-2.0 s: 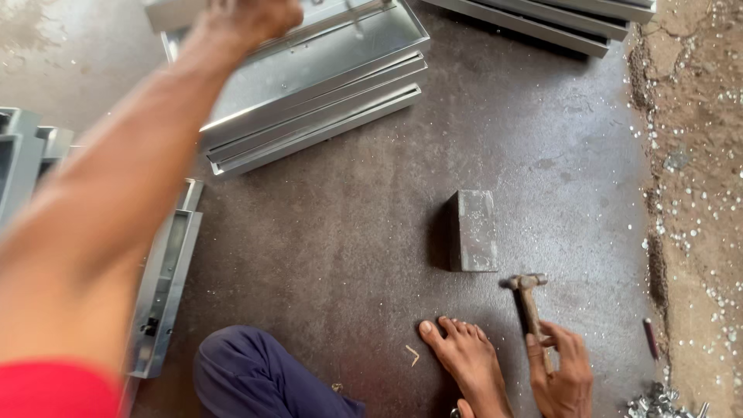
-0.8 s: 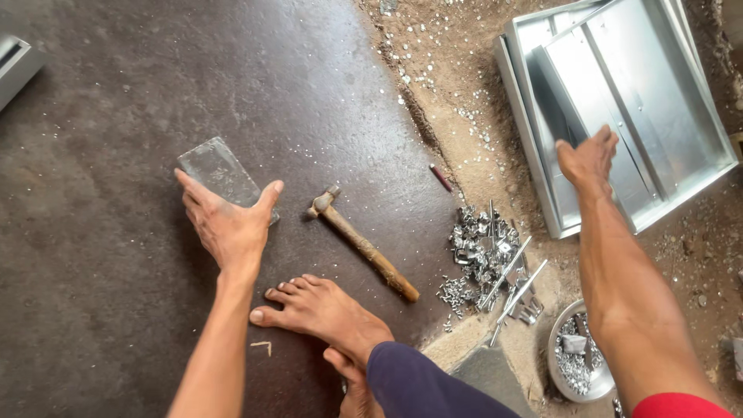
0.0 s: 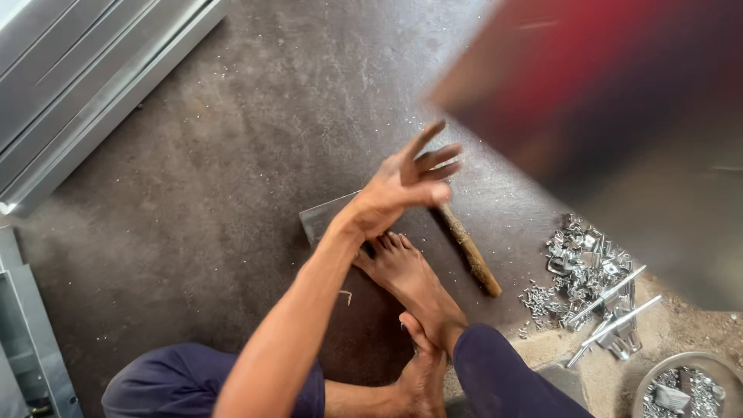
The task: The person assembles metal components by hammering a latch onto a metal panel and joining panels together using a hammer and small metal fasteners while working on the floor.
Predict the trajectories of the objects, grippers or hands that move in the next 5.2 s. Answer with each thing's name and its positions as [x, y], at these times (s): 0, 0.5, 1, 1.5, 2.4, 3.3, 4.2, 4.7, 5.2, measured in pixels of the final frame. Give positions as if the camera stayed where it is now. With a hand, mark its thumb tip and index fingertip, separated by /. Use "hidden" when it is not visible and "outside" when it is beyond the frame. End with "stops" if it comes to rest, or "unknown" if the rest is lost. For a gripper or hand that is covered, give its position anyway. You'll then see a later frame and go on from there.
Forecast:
wooden-handled hammer: [462, 242] [462, 242] [462, 242] [462, 242] [462, 242] [462, 242] [462, 242] [487, 254] [529, 280]
flat sheet-metal door panel: [615, 128] [339, 114] [310, 122] [314, 153] [324, 159] stops
left hand: [430, 193]/[425, 135] [253, 159]/[277, 152] [213, 162]/[262, 150] [273, 253]/[277, 236] [524, 295]/[529, 275] [529, 258]/[536, 255] [505, 277]/[507, 249] [459, 236]/[462, 226] [470, 226]/[465, 225]
right hand: [364, 268]/[354, 251] [371, 311]/[359, 288] [337, 261]/[330, 201] [470, 193]/[472, 191] [546, 311]/[554, 299] [590, 264]/[594, 258] [560, 258]/[567, 242] [492, 283]/[500, 270] [522, 318]/[514, 315]

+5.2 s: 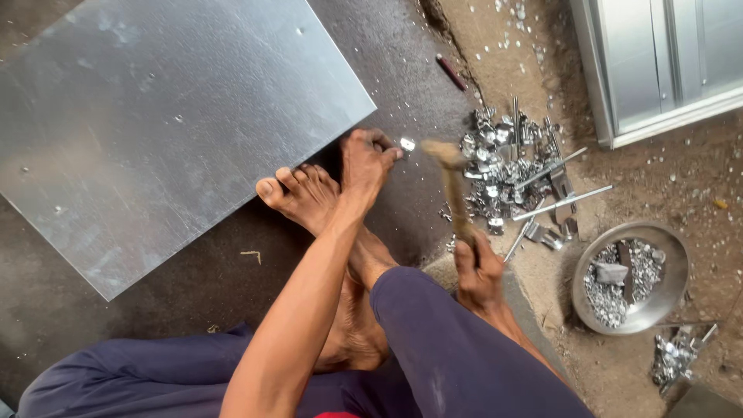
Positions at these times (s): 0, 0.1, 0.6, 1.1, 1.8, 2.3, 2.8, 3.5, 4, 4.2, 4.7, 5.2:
wooden-handled hammer: [456, 203] [446, 191] [318, 261] stops
sliding latch bolt with hasp: [563, 203] [563, 203] [563, 203] [563, 203] [574, 197] [497, 160] [364, 95] [292, 98] [282, 237] [278, 248] [282, 206] [251, 100]
small shiny latch guide bracket: hidden hidden hidden hidden hidden hidden hidden [229, 130] [298, 252] [291, 262] [289, 224] [264, 73]
small shiny latch guide bracket: hidden hidden hidden hidden hidden hidden hidden [171, 173] [217, 153] [232, 163] [277, 189] [243, 124]
left hand: [398, 152]/[392, 152] [397, 151]/[393, 144] [456, 160]/[464, 142] [400, 151]/[406, 151] [261, 155]/[247, 121] [261, 174]/[241, 150] [236, 140]/[231, 123] [236, 150]/[230, 142] [198, 153]/[194, 143] [207, 164]/[201, 158] [249, 190]/[242, 178] [237, 148]/[237, 145]
right hand: [459, 240]/[454, 236] [454, 237]/[450, 238] [482, 231]/[482, 225] [441, 154]/[429, 133] [570, 210]/[589, 198] [376, 196]/[377, 172] [393, 130]/[390, 133] [331, 135]/[325, 134] [311, 216]/[317, 225] [300, 230]/[312, 240] [317, 196]/[319, 212] [312, 128]/[291, 126]

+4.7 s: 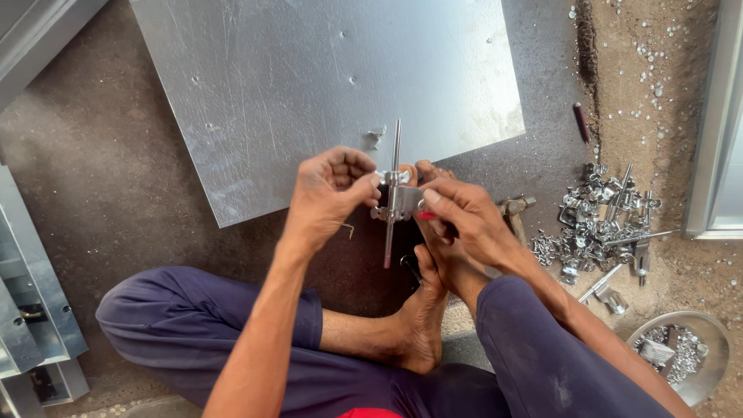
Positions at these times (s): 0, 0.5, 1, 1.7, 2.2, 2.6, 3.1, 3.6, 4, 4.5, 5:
sliding latch bolt with hasp: [394, 195] [441, 95] [369, 125] [351, 156] [351, 151] [363, 157] [350, 153] [341, 154] [335, 156] stops
small shiny latch guide bracket: [389, 214] [455, 74] [386, 107] [351, 134] [352, 130] [360, 105] [343, 102] stops
small shiny latch guide bracket: [392, 178] [413, 111] [353, 136] [365, 170] [360, 168] [369, 172] [358, 169] stops
small shiny latch staple: [374, 137] [367, 140] [378, 144] [392, 150] [392, 147] [403, 152] [391, 149] stops
short maroon pencil: [582, 123] [582, 123] [582, 123] [582, 123] [582, 123] [582, 123] [576, 122] [392, 168] [373, 175] [350, 177] [373, 140]
left hand: [367, 170]/[364, 157] [372, 128]/[373, 125] [375, 195]/[373, 188] [357, 183]/[351, 171] [346, 140]/[336, 126] [353, 95]/[330, 84] [362, 160]/[338, 77] stops
right hand: [430, 197]/[419, 211] [476, 137]/[456, 128] [404, 153]/[388, 140] [399, 161]/[382, 139] [403, 161]/[384, 144] [407, 161]/[391, 142] [586, 131]/[600, 107] [391, 167]/[391, 155] [368, 178]/[370, 164] [351, 181]/[345, 169] [360, 137]/[359, 127]

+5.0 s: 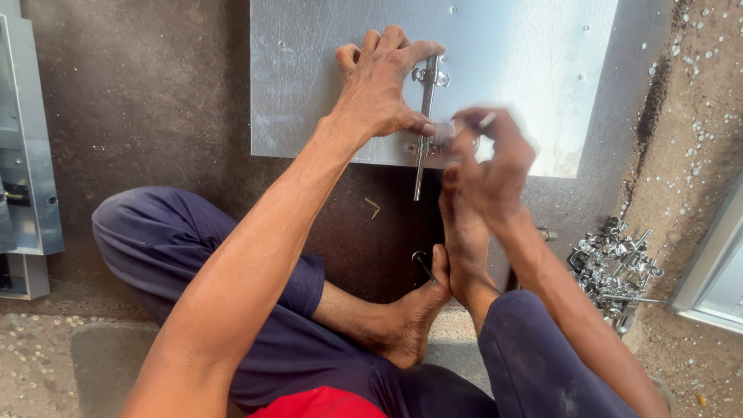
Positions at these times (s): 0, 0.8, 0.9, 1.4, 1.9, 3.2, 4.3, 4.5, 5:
flat sheet-metal door panel: [427, 64] [427, 64] [427, 64] [427, 64] [427, 64] [427, 64] [427, 64] [427, 64] [456, 90]
sliding latch bolt with hasp: [425, 125] [430, 127] [431, 128] [429, 131] [445, 135] [449, 127] [413, 220] [408, 239] [408, 239]
small shiny latch guide bracket: [430, 77] [428, 81] [426, 79] [427, 81] [431, 80] [431, 76] [392, 207] stops
small shiny latch guide bracket: [423, 149] [422, 149] [422, 150] [419, 152] [426, 152] hidden hidden [358, 239] [358, 239]
small shiny latch staple: [464, 141] [464, 141] [464, 141] [464, 141] [464, 141] [462, 141] [544, 179] [557, 185] [549, 180]
short maroon pencil: [470, 125] [462, 75] [447, 74] [475, 76] [507, 159] [493, 146] [526, 180] [537, 181] [543, 189]
left hand: [431, 139]/[440, 54] [431, 141]/[437, 57] [429, 140]/[436, 52] [430, 138]/[427, 46] [434, 134]/[421, 68] [453, 154]/[455, 132] [379, 204]/[367, 173] [327, 148]/[331, 155] [355, 108]/[363, 126]
right hand: [451, 119]/[456, 108] [450, 79]/[451, 70] [441, 79]/[440, 70] [470, 82]/[467, 75] [505, 148]/[485, 144] [480, 145]/[481, 134] [517, 180]/[524, 175] [544, 185]/[556, 181] [601, 138]/[592, 160]

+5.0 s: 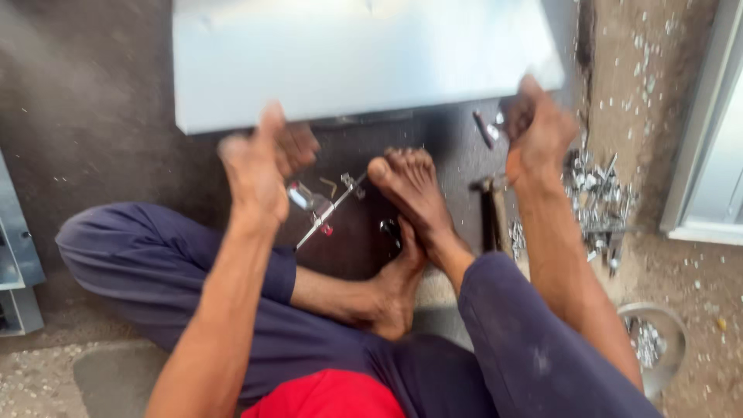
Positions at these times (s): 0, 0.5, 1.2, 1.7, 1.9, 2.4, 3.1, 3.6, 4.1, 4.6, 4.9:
wooden-handled hammer: [498, 221] [498, 221] [498, 221] [507, 232] [513, 191] [482, 154] [603, 175] [436, 147] [567, 163] [477, 152] [447, 138]
round-headed steel punch: [391, 232] [391, 232] [391, 232] [368, 231] [322, 117] [357, 108] [364, 106] [368, 105] [387, 99] [396, 94] [384, 46]
left hand: [271, 91]/[293, 109] [294, 140]/[303, 138] [346, 185]/[347, 191] [372, 221]/[373, 215] [351, 142]/[349, 129] [363, 116]/[360, 99] [365, 112]/[364, 98] [368, 113]/[369, 99] [387, 109]/[389, 94] [387, 98]/[391, 88] [386, 61]/[388, 50]
right hand: [533, 71]/[530, 95] [508, 100]/[507, 118] [416, 136]/[414, 116] [383, 163]/[363, 140] [381, 165]/[365, 137] [505, 218]/[499, 197] [541, 215]/[532, 224] [487, 201]/[486, 187] [550, 214]/[540, 204] [510, 204]/[508, 186] [475, 184]/[477, 182]

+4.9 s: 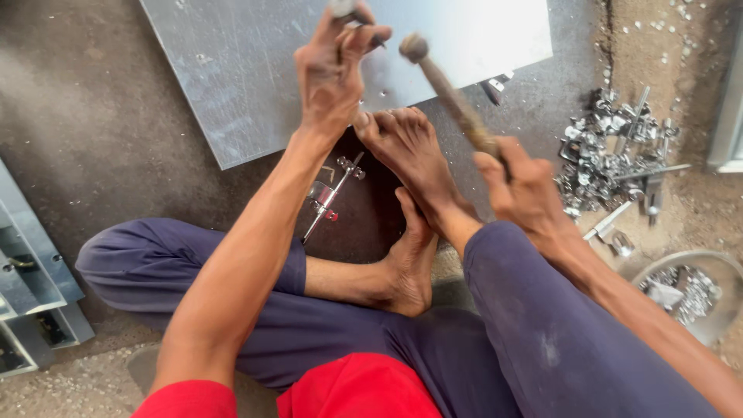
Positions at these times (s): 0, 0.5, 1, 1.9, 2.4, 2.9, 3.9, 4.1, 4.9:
wooden-handled hammer: [456, 107] [570, 164] [519, 106] [512, 116] outside [410, 89] [511, 85] [481, 27] [512, 85]
flat sheet-metal door panel: [342, 41] [342, 41] [342, 41] [342, 41] [334, 19] [363, 25] stops
round-headed steel punch: [358, 20] [409, 28] [388, 37] [419, 51] [146, 92] outside [346, 2] [337, 8] outside
left hand: [370, 35]/[371, 21] [405, 48]/[403, 39] [401, 48]/[405, 36] [414, 60]/[416, 51] [158, 96]/[141, 82] [285, 4]/outside [348, 25]/[344, 5] [345, 19]/[341, 9] [377, 11]/outside
right hand: [486, 158]/[489, 155] [532, 163]/[530, 159] [523, 163]/[521, 164] [541, 174]/[536, 163] [521, 56]/[553, 49] [441, 149]/[443, 111] [490, 115]/[482, 86] [475, 118]/[478, 107] [489, 112]/[493, 94]

